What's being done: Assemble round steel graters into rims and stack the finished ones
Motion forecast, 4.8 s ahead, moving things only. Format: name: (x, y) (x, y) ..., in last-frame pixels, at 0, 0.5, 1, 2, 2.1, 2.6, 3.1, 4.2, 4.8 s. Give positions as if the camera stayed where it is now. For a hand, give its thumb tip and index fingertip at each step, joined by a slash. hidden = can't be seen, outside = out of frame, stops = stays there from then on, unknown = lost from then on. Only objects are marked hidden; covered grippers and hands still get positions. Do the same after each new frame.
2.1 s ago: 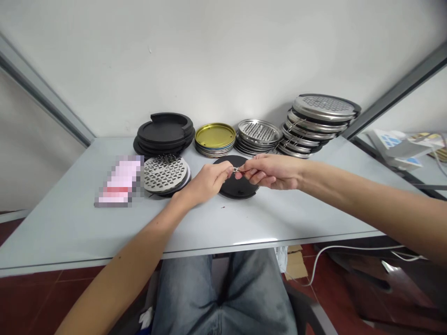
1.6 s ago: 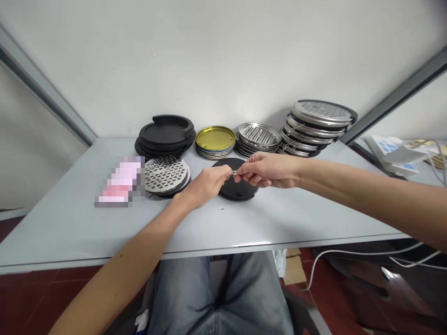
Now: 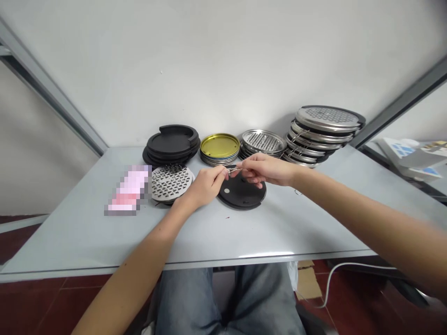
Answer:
left hand: (227, 171)/(227, 182) (233, 173)/(228, 161) (234, 174)/(235, 168) (239, 172)/(235, 175) (242, 176)/(236, 177) (240, 177)/(245, 165) (239, 177)/(239, 166) (239, 176)/(238, 184) (234, 174)/(233, 185)
right hand: (235, 166)/(242, 176) (237, 166)/(232, 165) (238, 170)/(234, 167) (241, 169)/(240, 170) (243, 167)/(241, 168) (244, 164)/(238, 167) (246, 160)/(242, 164) (241, 166)/(238, 163) (239, 170)/(239, 173)

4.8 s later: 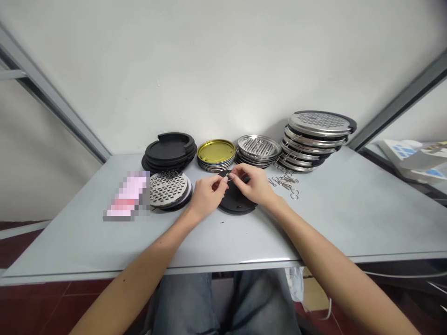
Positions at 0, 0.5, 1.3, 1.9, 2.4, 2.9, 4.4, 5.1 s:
small metal hook clip: (228, 177) (242, 170) (237, 175) (237, 175) (240, 172) (254, 160) (246, 171) (247, 170)
left hand: (227, 179)/(226, 190) (238, 172)/(239, 180) (233, 176)/(236, 182) (237, 180)/(237, 172) (236, 179)/(238, 179) (236, 179)/(235, 182) (244, 210)/(233, 184) (252, 205)/(230, 187)
right hand: (232, 175)/(232, 178) (244, 167)/(250, 177) (238, 170)/(234, 170) (239, 171)/(236, 169) (244, 161)/(240, 166) (258, 152)/(252, 153) (247, 170)/(244, 162) (252, 168)/(245, 160)

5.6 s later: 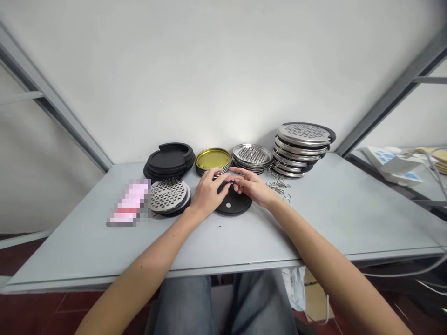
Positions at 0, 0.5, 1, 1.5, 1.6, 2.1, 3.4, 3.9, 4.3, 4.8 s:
round steel grater in black rim: (230, 195) (230, 195) (230, 195) (230, 195) (230, 195) (230, 195) (234, 206) stops
left hand: (227, 184)/(230, 177) (228, 185)/(232, 183) (225, 182)/(224, 183) (226, 184)/(225, 185) (226, 184)/(224, 185) (228, 191)/(230, 186) (224, 183)/(226, 182) stops
right hand: (233, 181)/(229, 170) (231, 187)/(224, 177) (234, 180)/(228, 177) (231, 184)/(227, 182) (231, 184)/(228, 184) (238, 174)/(237, 175) (231, 180)/(230, 178) (233, 184)/(229, 181) stops

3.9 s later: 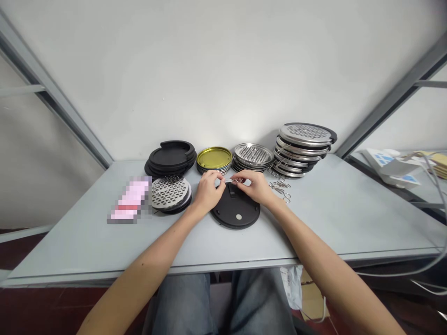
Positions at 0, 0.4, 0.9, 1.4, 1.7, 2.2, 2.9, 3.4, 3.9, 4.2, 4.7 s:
left hand: (222, 180)/(224, 181) (222, 182)/(226, 181) (230, 189)/(228, 181) (233, 192)/(228, 182) (233, 191)/(230, 182) (229, 187)/(231, 181) (225, 182)/(228, 183) (228, 184)/(229, 181) (233, 192)/(229, 181) stops

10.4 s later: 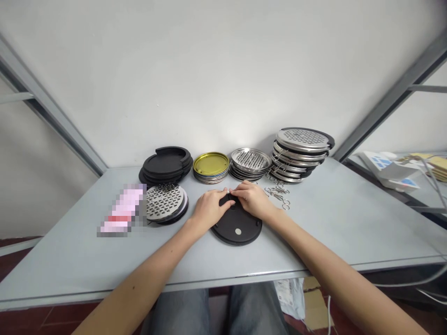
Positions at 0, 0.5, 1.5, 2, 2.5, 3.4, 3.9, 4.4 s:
round steel grater in black rim: (236, 219) (236, 219) (238, 218) (236, 207) (230, 190) (226, 190) (230, 193) (236, 187)
left hand: (233, 202)/(230, 189) (233, 202)/(233, 192) (239, 227)/(235, 187) (232, 231)/(235, 193) (210, 181)/(221, 190) (215, 184)/(216, 186) (215, 183)/(218, 181) (238, 220)/(219, 170)
right hand: (235, 194)/(228, 195) (238, 194)/(232, 198) (244, 188)/(237, 186) (247, 178)/(240, 185) (238, 195)/(238, 180) (249, 186)/(243, 183) (250, 182)/(245, 184) (255, 174)/(249, 181)

